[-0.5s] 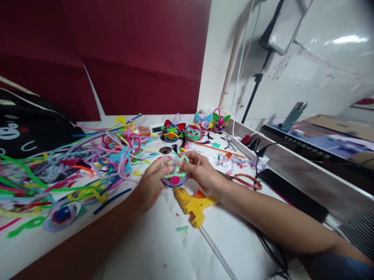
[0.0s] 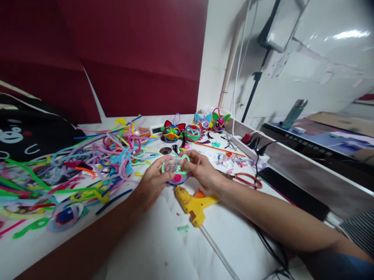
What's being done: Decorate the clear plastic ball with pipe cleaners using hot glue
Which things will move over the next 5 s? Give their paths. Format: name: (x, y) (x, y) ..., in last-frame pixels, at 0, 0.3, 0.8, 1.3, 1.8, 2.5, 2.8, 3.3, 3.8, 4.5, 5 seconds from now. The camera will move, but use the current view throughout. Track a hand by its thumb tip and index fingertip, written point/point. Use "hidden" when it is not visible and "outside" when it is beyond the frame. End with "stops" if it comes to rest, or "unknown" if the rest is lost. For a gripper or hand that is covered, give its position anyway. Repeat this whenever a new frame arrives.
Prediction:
right hand: (176, 162)/(180, 156) (175, 164)/(180, 156) (176, 165)/(179, 157) (175, 166)/(177, 157) stops

